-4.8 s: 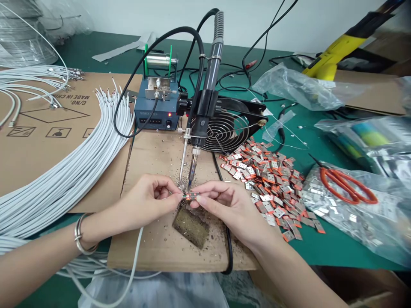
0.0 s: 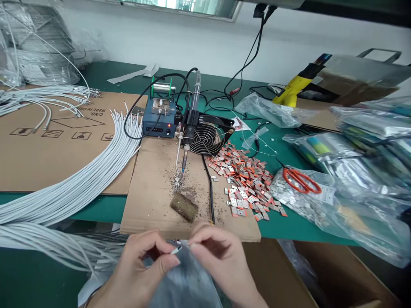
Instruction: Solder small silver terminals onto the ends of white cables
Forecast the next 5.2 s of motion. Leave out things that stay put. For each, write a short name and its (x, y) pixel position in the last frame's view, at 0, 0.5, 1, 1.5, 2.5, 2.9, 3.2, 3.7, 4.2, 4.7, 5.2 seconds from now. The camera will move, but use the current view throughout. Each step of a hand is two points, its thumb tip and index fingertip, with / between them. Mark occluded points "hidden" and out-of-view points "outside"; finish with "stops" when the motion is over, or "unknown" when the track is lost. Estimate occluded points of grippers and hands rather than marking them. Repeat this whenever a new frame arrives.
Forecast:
white cable: (175, 252) (176, 254) (177, 262) (163, 284) (177, 254) (159, 245) (143, 252) (142, 225) (145, 219) (145, 217) (146, 216)
silver and orange USB terminal: hidden hidden hidden hidden hidden hidden (233, 179) (191, 183) (185, 179) stops
left hand: (177, 255)/(170, 268) (185, 259)/(171, 271) (178, 259)/(175, 281) (182, 259)/(172, 274) (182, 257)/(167, 266) (164, 241)/(163, 251) (159, 227)/(154, 236) (175, 184)/(172, 188) (178, 182)/(180, 185) stops
right hand: (191, 242)/(192, 246) (178, 247)/(186, 263) (183, 262)/(180, 260) (177, 255)/(178, 263) (179, 249)/(183, 261) (243, 190)/(240, 189) (237, 179)/(238, 183) (191, 183)/(187, 181) (183, 178)/(183, 180) stops

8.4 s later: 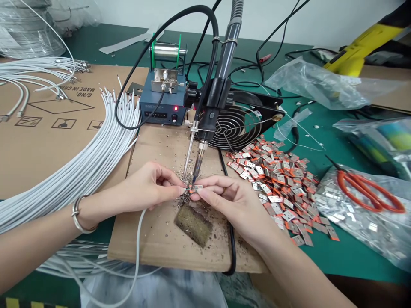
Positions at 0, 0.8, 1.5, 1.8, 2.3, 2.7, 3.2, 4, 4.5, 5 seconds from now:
white cable: (138, 250) (139, 248) (137, 250) (138, 249) (138, 249) (138, 249) (138, 250) (138, 250) (138, 252) outside
silver and orange USB terminal: (197, 188) (197, 189) (196, 190) (197, 191) (198, 191) (198, 191) (196, 192) (199, 193) (196, 196) (221, 256)
left hand: (186, 190)/(184, 197) (186, 191)/(184, 197) (186, 191)/(184, 199) (187, 190)/(184, 198) (187, 191)/(183, 198) (187, 191)/(183, 198) (186, 192)/(183, 198) (187, 194)/(184, 199) (187, 196)/(184, 203) (203, 263)/(198, 266)
right hand: (195, 190)/(193, 187) (196, 191)/(193, 187) (194, 194)/(192, 188) (197, 195)/(193, 189) (196, 193)/(194, 188) (197, 192)/(194, 187) (193, 194)/(192, 189) (197, 194)/(193, 189) (194, 199)/(191, 194) (221, 255)/(217, 251)

